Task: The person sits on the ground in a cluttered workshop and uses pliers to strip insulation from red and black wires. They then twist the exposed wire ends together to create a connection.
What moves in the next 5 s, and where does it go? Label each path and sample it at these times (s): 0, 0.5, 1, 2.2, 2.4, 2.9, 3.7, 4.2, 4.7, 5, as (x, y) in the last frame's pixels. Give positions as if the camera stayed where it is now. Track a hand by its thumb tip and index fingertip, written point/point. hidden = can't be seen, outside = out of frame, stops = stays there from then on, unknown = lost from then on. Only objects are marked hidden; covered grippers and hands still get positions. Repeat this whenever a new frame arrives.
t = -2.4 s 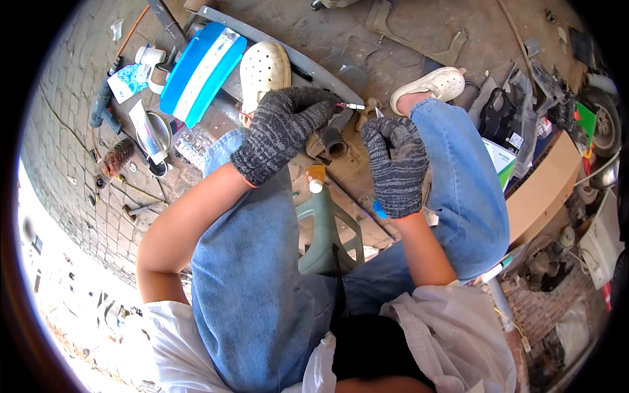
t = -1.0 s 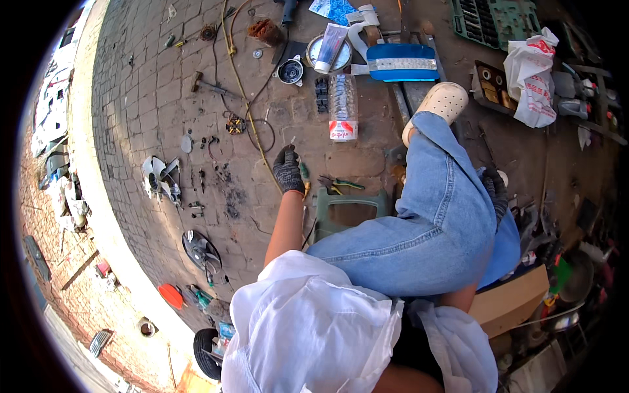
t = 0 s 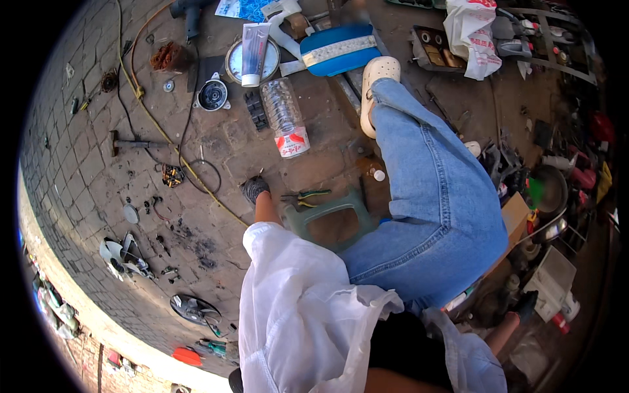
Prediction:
red wire with metal terminals: (253, 152) (256, 141) (436, 27) (418, 94) (400, 96) hidden hidden hidden hidden (427, 102)
green-handled screwdriver: (270, 179) (270, 168) (454, 64) (441, 156) (429, 171) (417, 176) (422, 163) (413, 156) (417, 155) (433, 177)
slim dark tool with metal tip: hidden (519, 189) (417, 111) (434, 111) stops
left hand: (255, 176)/(252, 180) (256, 147)/(255, 146) (434, 31)/(434, 26) (423, 121)/(419, 119) (418, 138)/(410, 136) (410, 143)/(405, 141) (419, 146)/(411, 143) (415, 147)/(424, 149) (424, 150)/(423, 152) (431, 151)/(427, 152)
right hand: (536, 290)/(533, 284) (515, 199)/(519, 197) (420, 111)/(420, 110) (450, 157)/(446, 150) (439, 173)/(437, 162) (428, 177)/(426, 164) (424, 159)/(425, 156) (418, 156)/(420, 153) (420, 155)/(420, 159) (432, 172)/(431, 177)

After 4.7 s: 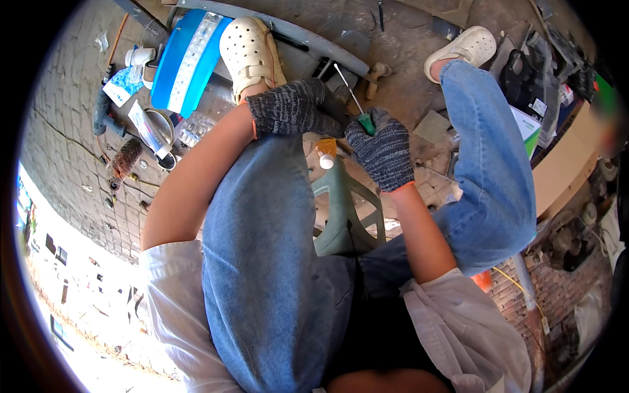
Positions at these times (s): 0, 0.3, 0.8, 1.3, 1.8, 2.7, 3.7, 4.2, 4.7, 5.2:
green-handled screwdriver: (362, 115) (420, 123) (351, 143) (353, 167) (351, 169) (351, 168) (365, 157) (373, 151) stops
left hand: (336, 131)/(345, 127) (333, 140)/(340, 134) (332, 117)/(327, 111) (329, 117)/(323, 110) (330, 116)/(325, 110) (328, 116)/(324, 108) (327, 119)/(323, 106) stops
right hand: (351, 126)/(360, 126) (402, 128)/(406, 133) (359, 173)/(354, 146) (360, 166)/(343, 161) (357, 166)/(339, 161) (356, 164)/(340, 160) (367, 165)/(363, 147) (374, 160)/(369, 144) stops

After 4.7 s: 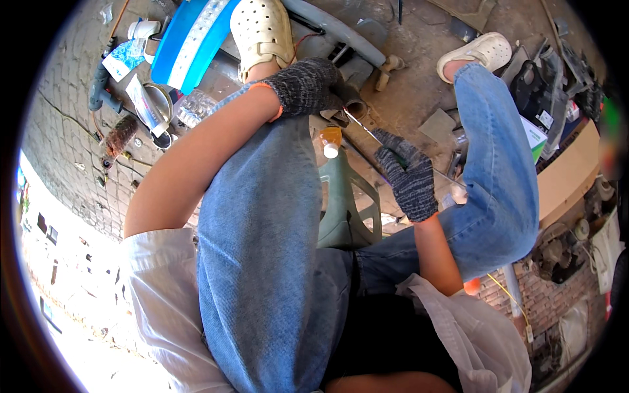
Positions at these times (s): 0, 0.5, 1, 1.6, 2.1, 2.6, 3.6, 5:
red wire with metal terminals: (298, 43) (298, 43) (298, 44) (302, 43) (300, 44) (299, 45) (301, 43) outside
green-handled screwdriver: (381, 143) (382, 143) (376, 135) (350, 170) (374, 132) (373, 132) (349, 189) (479, 121)
left hand: (338, 108)/(337, 88) (337, 108)/(337, 90) (337, 105)/(336, 89) (343, 111)/(344, 97) (341, 103)/(340, 89) (343, 104)/(340, 90) (337, 104)/(337, 94) (401, 91)/(420, 68)
right hand: (383, 155)/(378, 136) (384, 152)/(379, 134) (385, 149)/(380, 130) (361, 187)/(354, 165) (391, 152)/(383, 132) (388, 149)/(380, 128) (369, 197)/(365, 183) (439, 121)/(447, 85)

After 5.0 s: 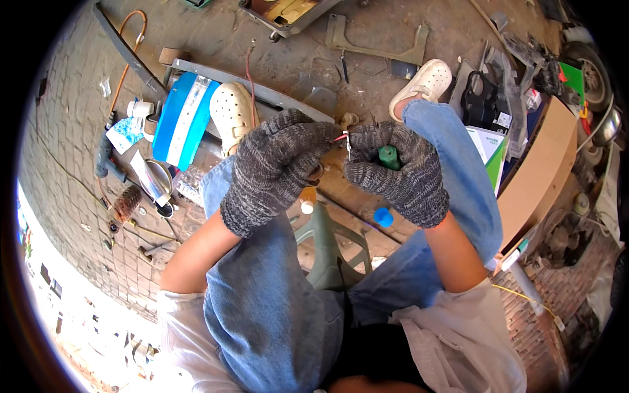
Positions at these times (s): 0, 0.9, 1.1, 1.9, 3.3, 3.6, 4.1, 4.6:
red wire with metal terminals: (253, 98) (257, 107) (256, 109) (216, 113) hidden hidden hidden hidden
green-handled screwdriver: (387, 155) (374, 161) (374, 161) (389, 106) (369, 180) (365, 158) stops
pliers with green and yellow handles: hidden hidden hidden hidden hidden hidden (298, 225) (350, 237)
left hand: (319, 153)/(330, 133) (321, 165)/(343, 143) (321, 166)/(340, 142) (211, 122)/(213, 104) (279, 212)/(279, 212) (261, 221)/(262, 219) (237, 228)/(239, 223) (179, 265)/(175, 250)
right hand: (352, 167)/(355, 138) (343, 177)/(349, 142) (338, 173)/(349, 143) (378, 121)/(377, 107) (369, 188)/(371, 180) (359, 177)/(374, 169) (299, 235)/(304, 220) (350, 268)/(352, 246)

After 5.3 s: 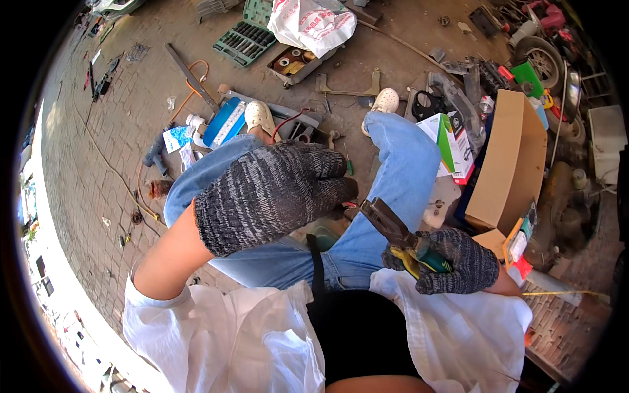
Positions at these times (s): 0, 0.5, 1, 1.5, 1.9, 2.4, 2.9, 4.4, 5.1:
red wire with metal terminals: (280, 126) (289, 134) (293, 131) (297, 148) (379, 178) (281, 170) (283, 167) (298, 173) (345, 169)
pliers with green and yellow handles: (405, 242) (403, 256) (407, 247) (408, 231) (403, 216) (402, 223) (408, 224) (403, 223) (395, 199)
left hand: (327, 207)/(351, 188) (328, 222)/(344, 211) (330, 223)/(350, 209) (356, 199)/(355, 184) (380, 193)/(381, 186) (353, 195)/(362, 176) (349, 203)/(353, 184) (352, 209)/(353, 188) (348, 182)/(354, 182)
right hand: (412, 293)/(402, 250) (416, 297)/(402, 260) (415, 290)/(404, 263) (412, 262)/(395, 246) (378, 237)/(386, 207) (404, 259)/(387, 228) (407, 268)/(396, 239) (393, 257)/(398, 230) (392, 221)/(400, 195)

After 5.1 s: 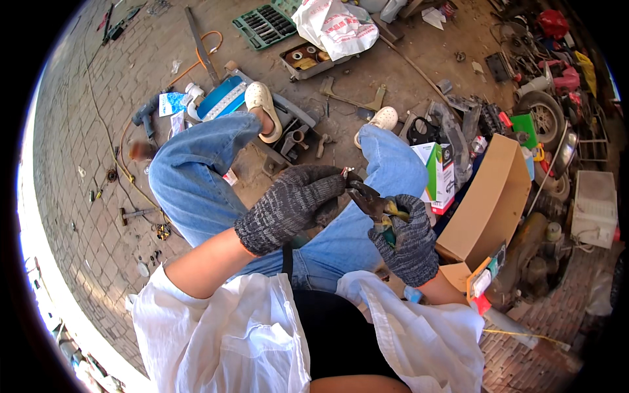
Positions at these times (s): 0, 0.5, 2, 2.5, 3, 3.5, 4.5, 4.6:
red wire with metal terminals: (345, 173) (349, 160) (360, 166) (363, 170) (369, 183) (377, 166) (386, 184) (387, 185)
pliers with green and yellow handles: (380, 212) (370, 220) (381, 205) (385, 208) (387, 221) (383, 205) (391, 222) (392, 224)
left hand: (346, 185)/(349, 187) (343, 191)/(359, 166) (356, 180)/(354, 174) (356, 184)/(353, 174) (358, 192)/(361, 185) (367, 186)/(372, 170) (375, 204)/(376, 179) (382, 194)/(385, 168)
right hand: (374, 233)/(386, 209) (361, 253)/(358, 220) (365, 239)/(382, 204) (366, 234)/(385, 205) (374, 252)/(372, 232) (357, 232)/(366, 216) (363, 261)/(366, 237) (360, 261)/(368, 238)

